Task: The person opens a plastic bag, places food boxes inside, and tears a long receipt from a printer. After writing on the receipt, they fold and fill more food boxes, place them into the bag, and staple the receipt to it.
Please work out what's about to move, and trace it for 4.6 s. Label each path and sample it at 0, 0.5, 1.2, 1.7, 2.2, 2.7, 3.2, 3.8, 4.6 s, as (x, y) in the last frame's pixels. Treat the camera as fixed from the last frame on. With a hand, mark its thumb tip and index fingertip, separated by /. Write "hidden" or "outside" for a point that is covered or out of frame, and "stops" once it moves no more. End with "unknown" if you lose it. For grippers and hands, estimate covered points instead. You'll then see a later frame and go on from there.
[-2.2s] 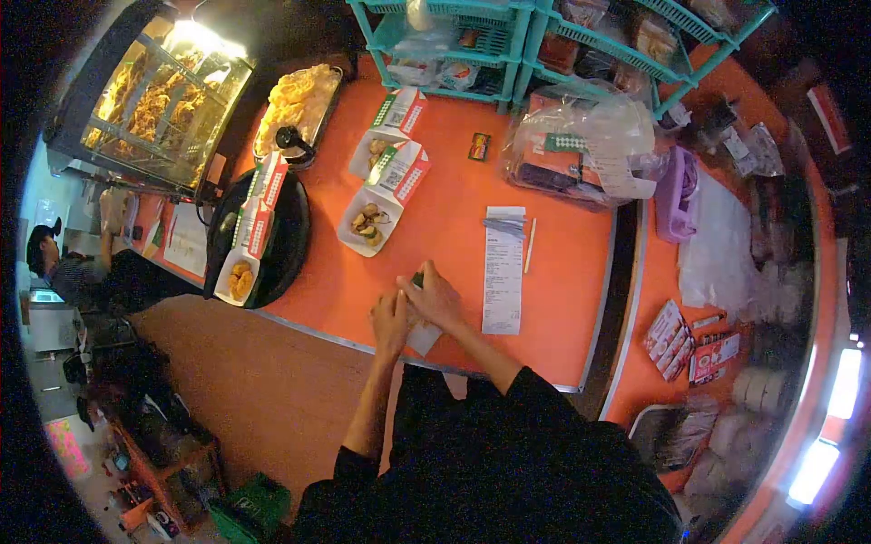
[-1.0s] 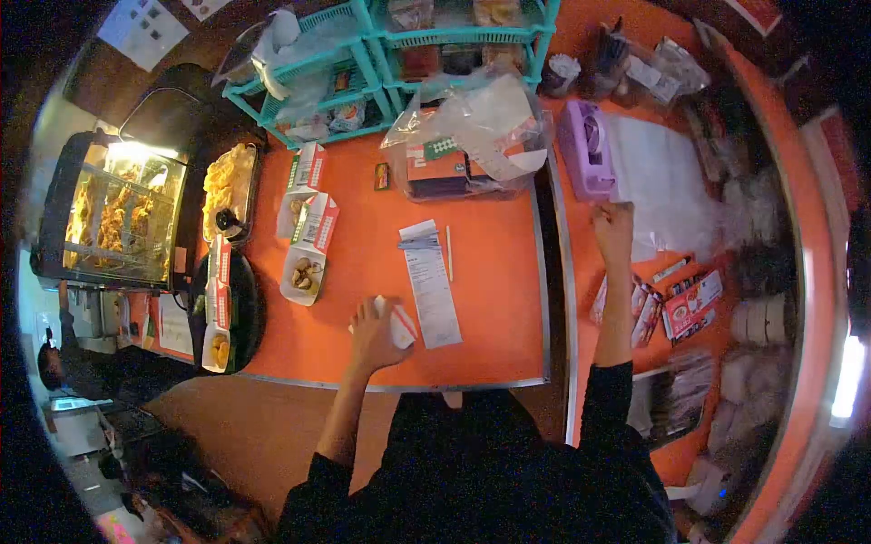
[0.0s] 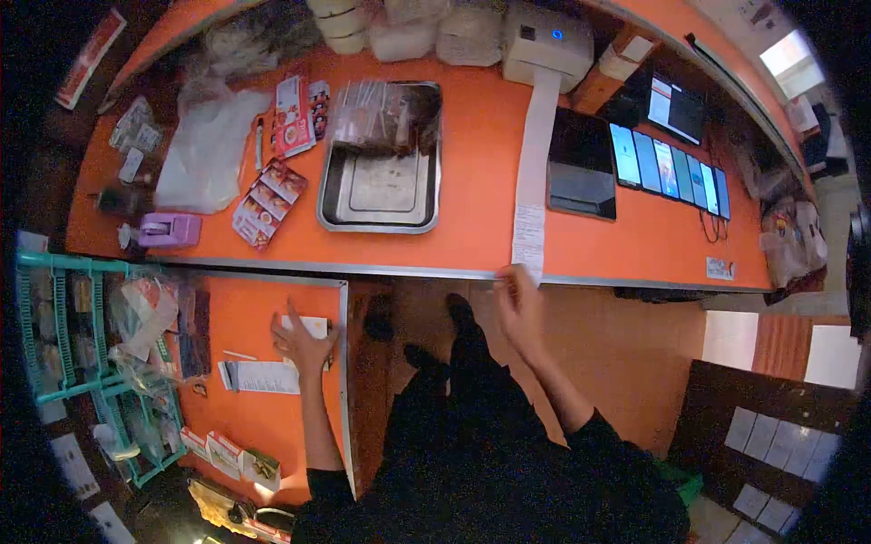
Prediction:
long printed receipt strip: (532, 190) (536, 217) (533, 297) (538, 286) (546, 295) (549, 314) (547, 334) (546, 360) (545, 363)
left hand: (334, 328)/(290, 301) (517, 316)/(510, 298) (515, 366)/(514, 340) (520, 368)/(522, 335) (526, 381)/(530, 357) (515, 416)/(526, 387) (517, 430)/(522, 409) (517, 414)/(527, 416) (534, 376)/(553, 373)
right hand: (495, 288)/(495, 285) (571, 305)/(579, 296) (495, 435)/(524, 414) (547, 335)/(549, 324) (547, 365)/(554, 347) (541, 400)/(549, 381) (536, 427)/(549, 406) (524, 465)/(551, 440) (505, 484)/(542, 453)

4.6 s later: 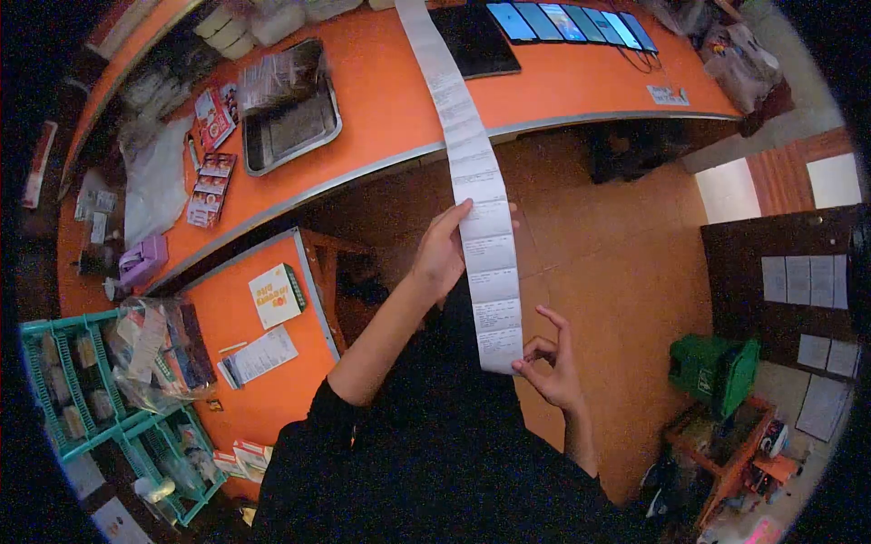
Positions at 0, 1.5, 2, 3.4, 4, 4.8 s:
long printed receipt strip: (476, 184) (444, 88) (448, 87) (455, 97) (461, 110) (457, 129)
left hand: (469, 200)/(499, 200) (462, 161)/(465, 152) (468, 170)/(475, 156) (457, 173)/(488, 171) (459, 184)/(499, 182) (464, 226)/(517, 226)
right hand: (514, 364)/(541, 310) (473, 114)/(477, 99) (482, 135)/(486, 119) (496, 158)/(495, 143) (498, 162)/(494, 152) (490, 150)/(488, 141)

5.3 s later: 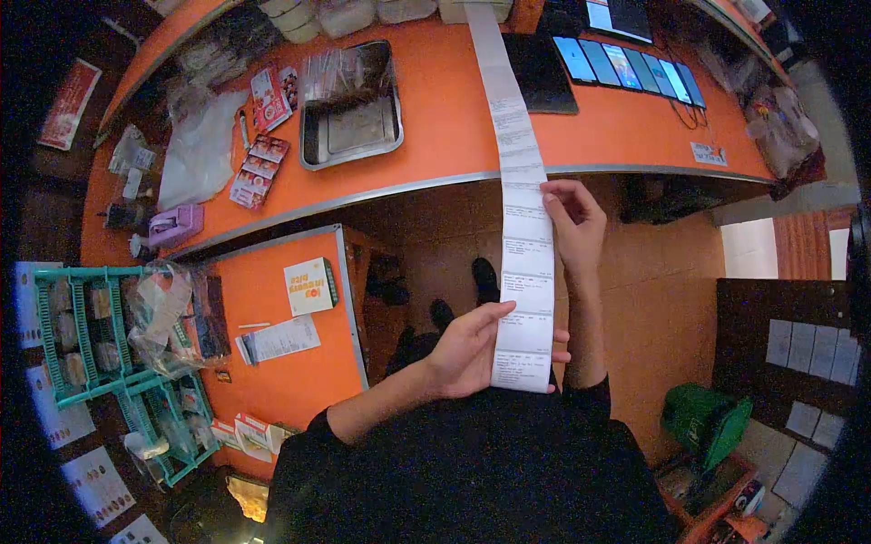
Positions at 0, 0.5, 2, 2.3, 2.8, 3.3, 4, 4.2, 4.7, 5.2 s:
long printed receipt strip: (524, 201) (518, 192) (504, 107) (507, 100) (513, 97) (518, 84) (539, 114) (544, 126) (553, 151) (561, 173)
left hand: (511, 300)/(558, 313) (509, 303)/(513, 263) (494, 104)/(519, 105) (496, 106)/(522, 108) (499, 96)/(526, 96) (534, 147)/(524, 136) (575, 234)/(552, 194) (582, 251)/(558, 208) (587, 287)/(563, 241) (591, 314)/(567, 265)
right hand: (547, 196)/(546, 189) (543, 198)/(548, 183) (534, 195)/(542, 170) (538, 178)/(544, 157) (541, 177)/(538, 165) (552, 133)/(537, 101) (562, 148)/(550, 117) (568, 162)/(559, 130) (578, 207)/(573, 165) (586, 241)/(583, 193)

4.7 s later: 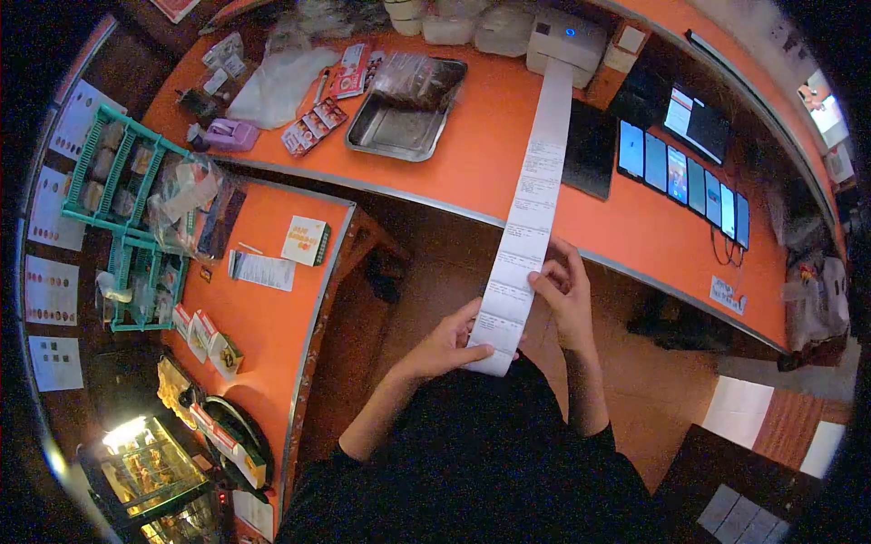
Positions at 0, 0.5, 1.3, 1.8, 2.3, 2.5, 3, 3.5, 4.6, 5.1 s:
white takeaway box with red striped side: hidden hidden hidden hidden hidden hidden (260, 460) (260, 460) (245, 404) (242, 402)
long printed receipt strip: (531, 218) (528, 229) (524, 237) (521, 247) (519, 252) (513, 255) (509, 258) (510, 259) (536, 161) (536, 161)
left hand: (499, 352)/(505, 303) (492, 378)/(498, 326) (484, 390)/(491, 336) (459, 419)/(471, 358) (441, 429)/(448, 368) (436, 436)/(445, 378) (427, 438)/(433, 381) (418, 433)/(425, 376) (273, 382)/(242, 393) (237, 382)/(225, 398)
right hand: (532, 278)/(547, 239) (522, 312)/(543, 268) (513, 331)/(532, 291) (505, 333)/(527, 291) (499, 331)/(518, 292) (494, 334)/(513, 298) (479, 341)/(498, 305) (470, 341)/(489, 304) (312, 315)/(311, 308) (205, 286)/(199, 282)

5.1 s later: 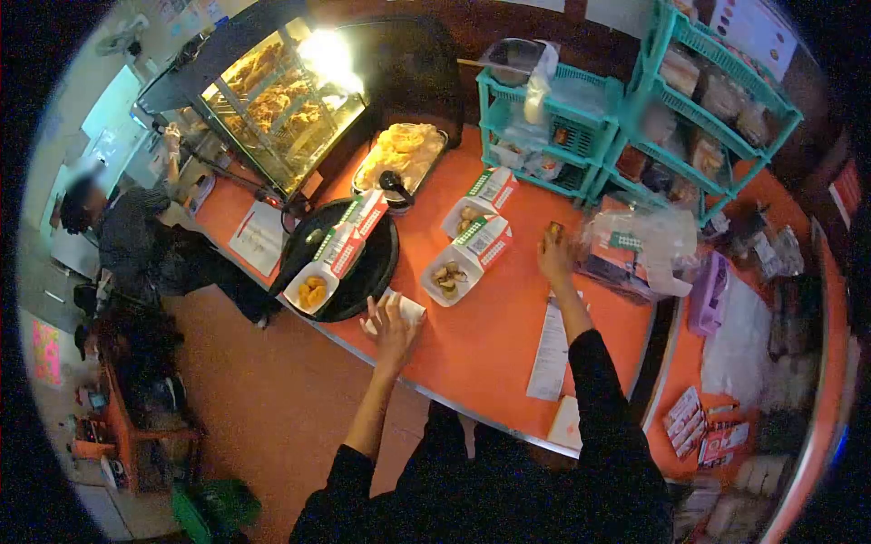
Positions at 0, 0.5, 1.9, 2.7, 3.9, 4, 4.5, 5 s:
white takeaway box with dark fried pieces: (455, 273) (453, 273) (474, 342) (482, 369) (484, 352) stops
small brown sauce packet: (554, 233) (477, 271) hidden hidden hidden hidden hidden hidden
left hand: (421, 318)/(398, 295) (425, 292)/(423, 269) (459, 329)/(446, 327) (496, 346)/(491, 338) outside outside outside outside
right hand: (542, 247)/(548, 234) (483, 274)/(481, 265) (484, 340)/(499, 336) (504, 343)/(520, 342) outside outside outside outside

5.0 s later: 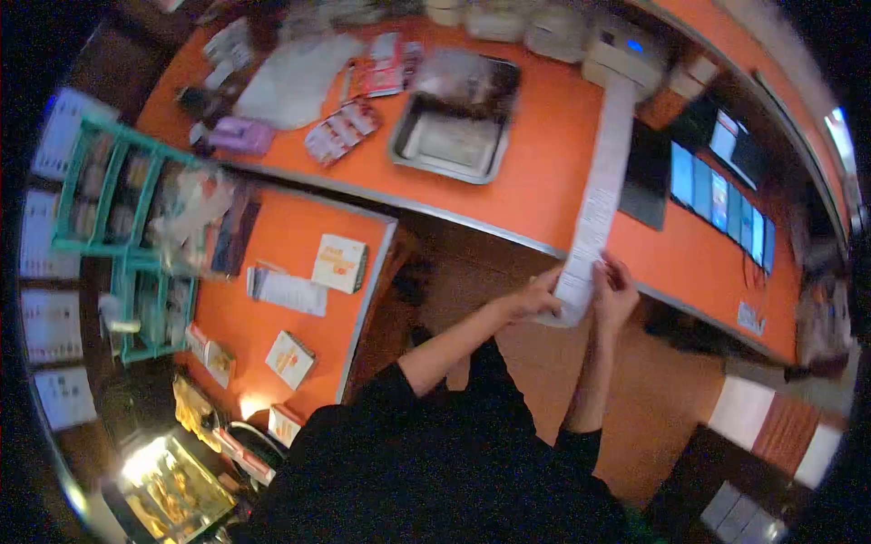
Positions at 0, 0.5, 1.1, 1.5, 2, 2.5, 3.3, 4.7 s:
white takeaway box with dark fried pieces: (288, 359) (288, 359) (288, 359) (288, 359) (290, 360) (292, 353) (286, 354) (292, 234)
long printed receipt strip: (596, 211) (558, 228) (496, 252) (469, 255) stops
small white printed label: hidden hidden (480, 311) (277, 354) (278, 353) hidden hidden hidden
left hand: (560, 314)/(582, 270) (569, 311)/(595, 277) (544, 325)/(561, 295) (365, 381)/(357, 367) (309, 360)/(265, 365) (301, 342)/(269, 332) (294, 344)/(261, 330) (362, 223)/(362, 216)
right hand: (597, 264)/(604, 254) (601, 258)/(604, 259) (490, 297)/(499, 294) (278, 362)/(275, 348) (274, 348)/(264, 329) (239, 131)/(252, 121) (245, 159)/(249, 155) (599, 218)/(625, 219)

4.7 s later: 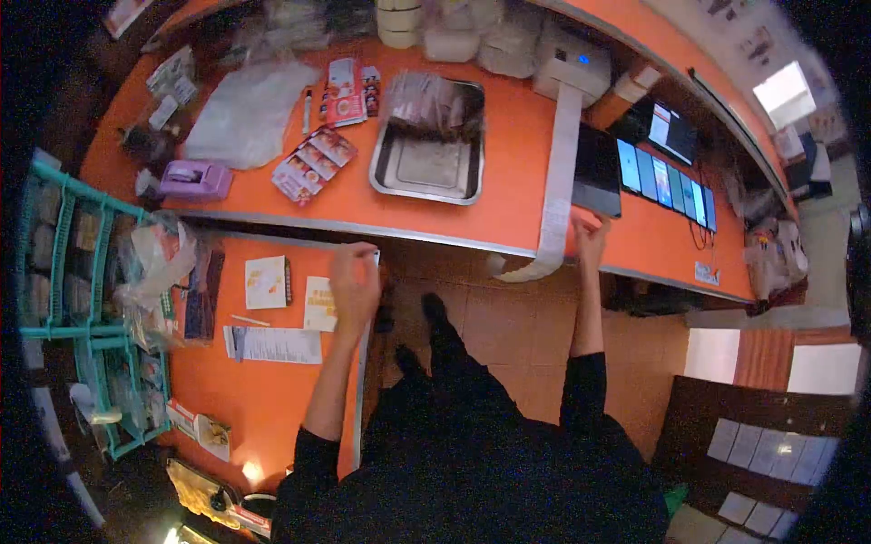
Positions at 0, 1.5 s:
long printed receipt strip: (557, 204) (593, 237)
left hand: (368, 258)/(366, 252) (575, 330)/(579, 306)
right hand: (572, 218)/(593, 214) (597, 306)/(602, 291)

